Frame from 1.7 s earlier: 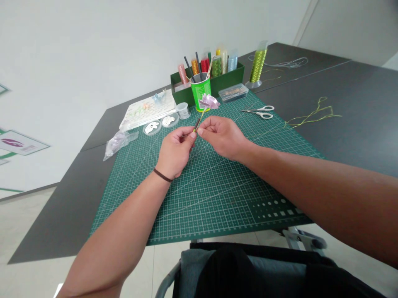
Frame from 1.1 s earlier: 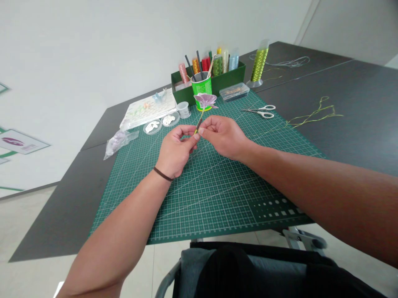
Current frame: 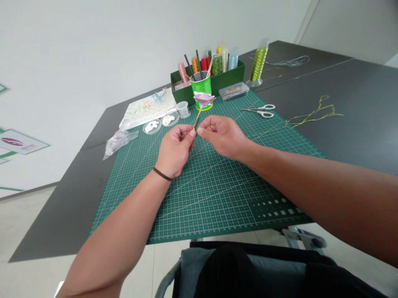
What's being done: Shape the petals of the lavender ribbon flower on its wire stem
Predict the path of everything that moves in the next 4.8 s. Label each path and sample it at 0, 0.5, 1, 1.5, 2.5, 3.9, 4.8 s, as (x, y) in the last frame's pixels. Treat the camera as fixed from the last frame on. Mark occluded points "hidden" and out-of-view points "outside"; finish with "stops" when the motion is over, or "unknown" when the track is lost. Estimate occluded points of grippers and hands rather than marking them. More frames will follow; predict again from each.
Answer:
lavender ribbon flower on wire stem: (203, 101) (205, 101) (210, 103) (209, 102) (207, 101) (210, 102) (211, 104)

